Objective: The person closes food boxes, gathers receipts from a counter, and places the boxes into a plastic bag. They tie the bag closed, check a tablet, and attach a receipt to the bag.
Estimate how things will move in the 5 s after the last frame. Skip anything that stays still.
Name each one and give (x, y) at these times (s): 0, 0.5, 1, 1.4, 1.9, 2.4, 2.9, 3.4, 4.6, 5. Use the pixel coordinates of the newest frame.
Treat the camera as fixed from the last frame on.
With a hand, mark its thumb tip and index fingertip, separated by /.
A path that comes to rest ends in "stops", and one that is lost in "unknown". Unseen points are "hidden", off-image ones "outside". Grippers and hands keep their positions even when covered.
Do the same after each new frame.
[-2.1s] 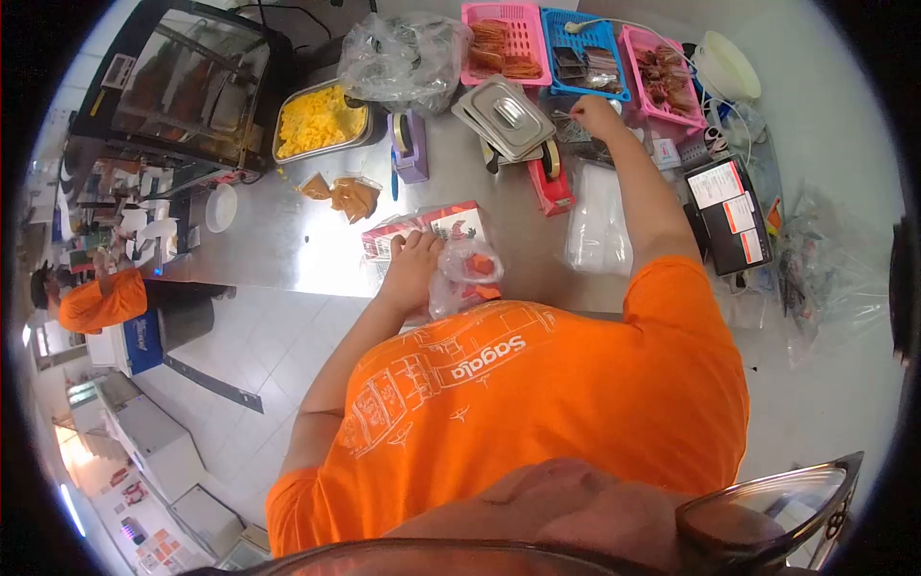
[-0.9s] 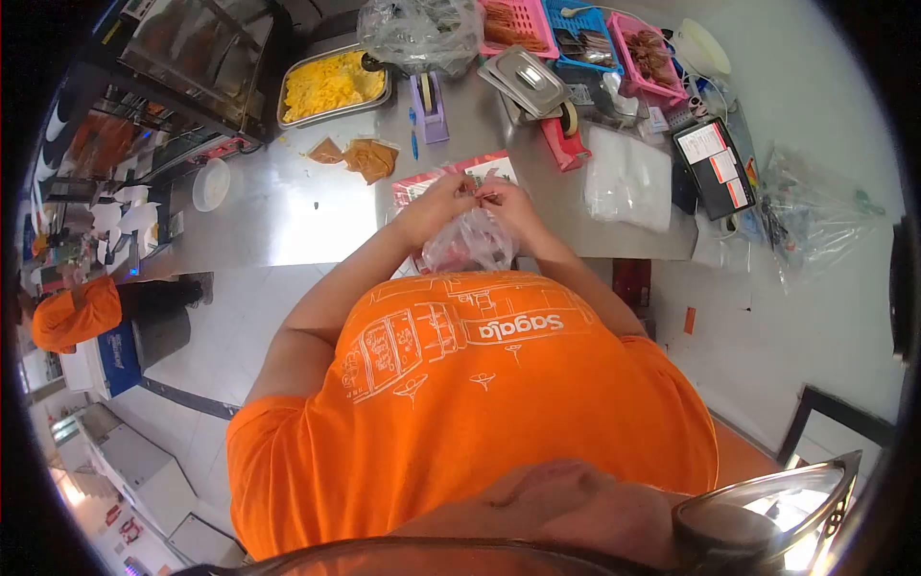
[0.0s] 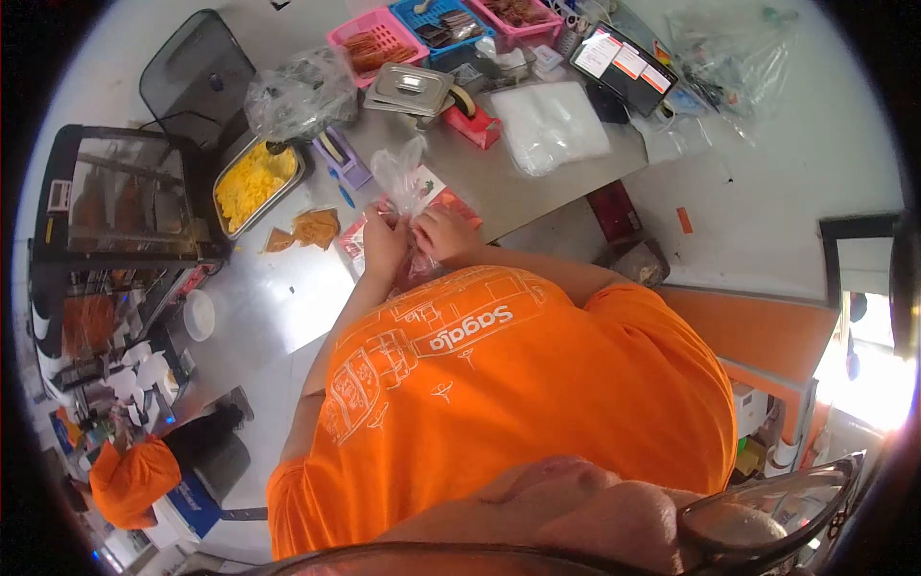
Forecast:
clear plastic bag with red food boxes: (412, 223) (412, 239) (408, 239) (407, 239) (408, 238) (410, 222) (413, 203) (419, 211) (417, 202) (420, 203)
right hand: (417, 232)/(421, 226) (418, 223)/(418, 218) (423, 221)/(421, 216) (422, 221)/(421, 216) (420, 222)/(419, 216) (427, 223)/(429, 219) (428, 226)/(425, 224) (624, 86)/(628, 80) (626, 106)/(629, 103) (636, 109)/(638, 106)

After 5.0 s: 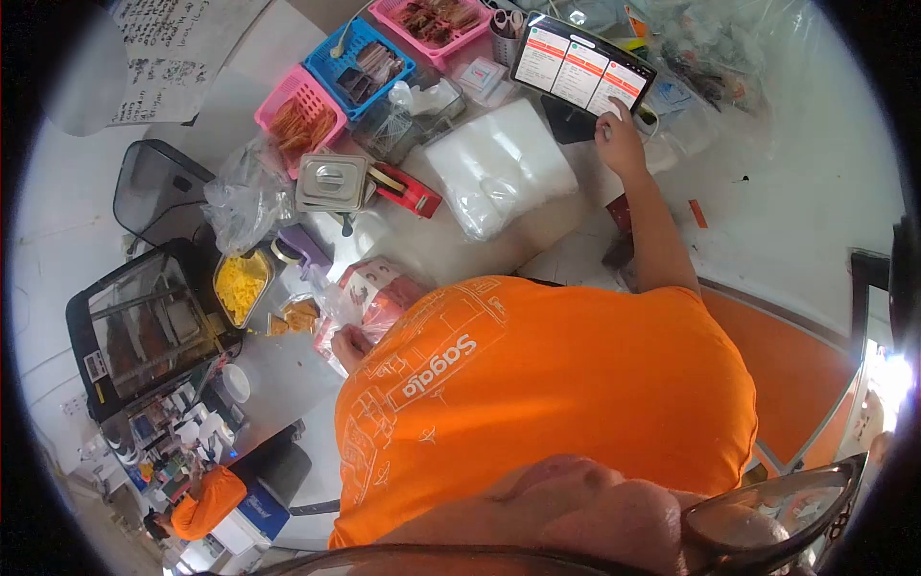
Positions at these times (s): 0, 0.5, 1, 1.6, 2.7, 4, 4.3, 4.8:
right hand: (601, 129)/(602, 123) (615, 135)/(615, 131) (617, 136)/(617, 132) (624, 136)/(622, 131) (612, 133)/(613, 129) (574, 119)/(575, 116) (568, 105)/(569, 101) (570, 106)/(570, 101)

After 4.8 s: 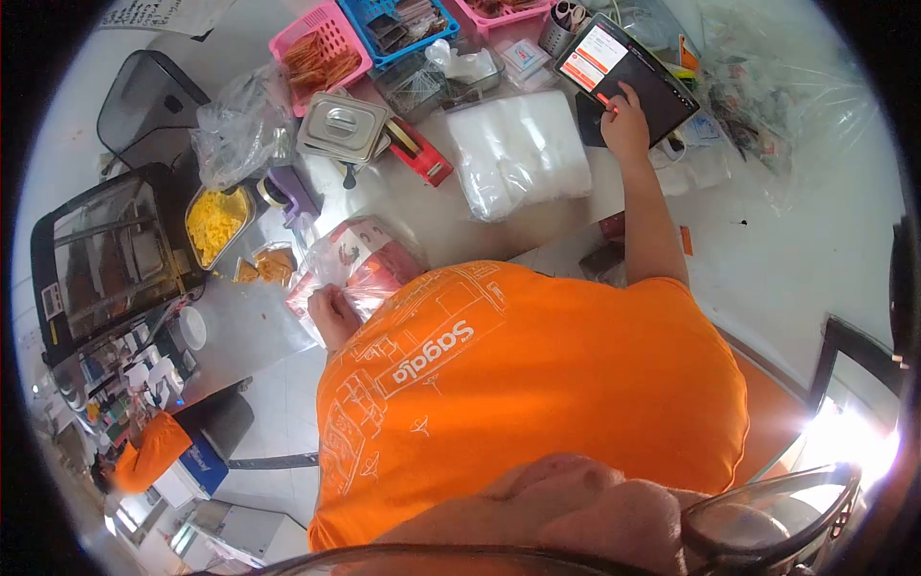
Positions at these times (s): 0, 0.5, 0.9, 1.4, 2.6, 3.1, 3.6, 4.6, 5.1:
clear plastic bag with red food boxes: (351, 269) (353, 269) (352, 272) (349, 276) (357, 281) (368, 253) (355, 271) (348, 277) (348, 277)
white printed receipt: hidden hidden hidden hidden hidden (709, 525) (709, 525) (656, 498) (356, 390)
left hand: (337, 292)/(335, 289) (337, 293)/(336, 291) (337, 292)/(335, 289) (337, 294)/(335, 290) (339, 294)/(336, 286) (344, 288)/(344, 274) (397, 340)/(386, 326) (438, 437)/(438, 415) (344, 401)/(347, 381)
right hand: (610, 113)/(611, 108) (592, 102)/(593, 99) (483, 144)/(487, 131) (436, 164)/(435, 174) (472, 250)/(473, 251) (510, 449)/(508, 451) (596, 523)/(598, 521) (629, 507)/(640, 518) (393, 431)/(399, 431)

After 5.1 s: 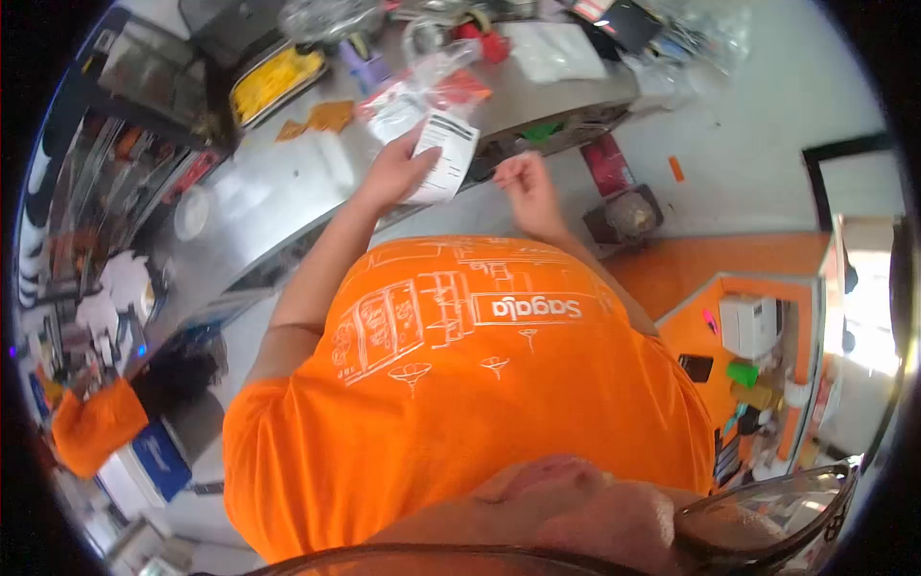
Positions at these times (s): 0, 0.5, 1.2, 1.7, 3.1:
clear plastic bag with red food boxes: (422, 101) (422, 101) (428, 102) (461, 88) (569, 155)
white printed receipt: (443, 158) (438, 154) (455, 102) (493, 82) hidden
left hand: (436, 151)/(440, 136) (425, 152)/(431, 138) (419, 130)/(431, 103) (483, 131)/(484, 92) (397, 210)/(402, 194)
right hand: (500, 174)/(509, 172) (471, 135)/(473, 129) (508, 90)/(504, 95) (499, 126)/(497, 132) (633, 174)/(625, 170)

